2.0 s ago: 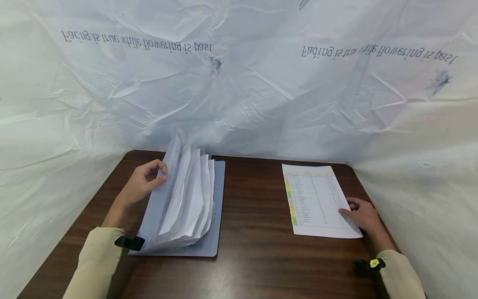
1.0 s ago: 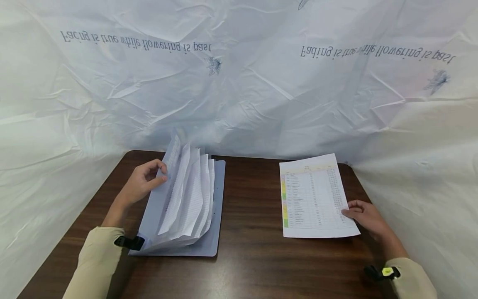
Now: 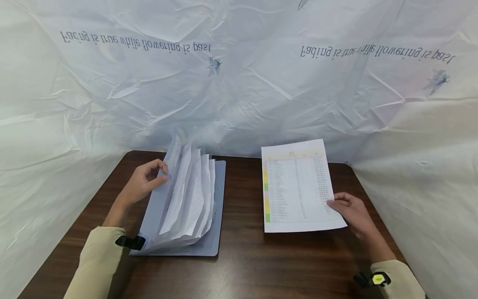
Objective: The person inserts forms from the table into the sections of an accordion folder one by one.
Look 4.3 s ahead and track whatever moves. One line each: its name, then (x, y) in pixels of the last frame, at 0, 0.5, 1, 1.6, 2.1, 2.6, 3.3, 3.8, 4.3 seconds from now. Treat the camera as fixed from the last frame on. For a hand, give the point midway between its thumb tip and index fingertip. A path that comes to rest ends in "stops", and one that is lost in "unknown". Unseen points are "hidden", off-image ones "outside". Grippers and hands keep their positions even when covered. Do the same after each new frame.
printed white form with colored margin: (299, 187) (291, 182) (274, 187) (258, 193) (249, 196) (244, 198) (236, 200) (231, 201) (229, 205)
right hand: (331, 200) (325, 196) (308, 201) (291, 206) (282, 209) (275, 210) (265, 213) (258, 214) (253, 215)

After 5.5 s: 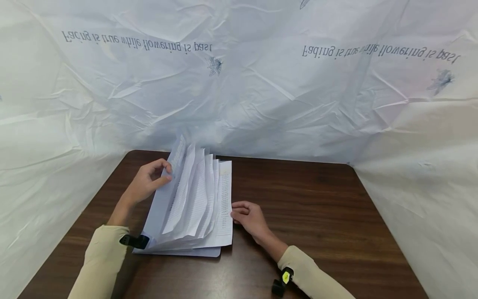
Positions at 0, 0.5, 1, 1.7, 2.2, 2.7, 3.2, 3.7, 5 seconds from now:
left hand: (170, 175) (170, 175) (169, 175) (168, 176) (168, 176) (170, 176) (168, 176) (170, 175) (184, 179)
right hand: (231, 211) (226, 212) (226, 211) (221, 212) (220, 213) (219, 214) (217, 214) (223, 211) (222, 224)

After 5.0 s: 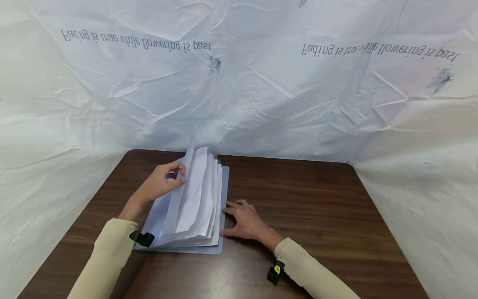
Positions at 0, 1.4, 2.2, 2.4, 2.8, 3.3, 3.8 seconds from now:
left hand: (184, 178) (211, 192) (220, 201) (221, 202) (218, 206) (216, 209) (202, 183)

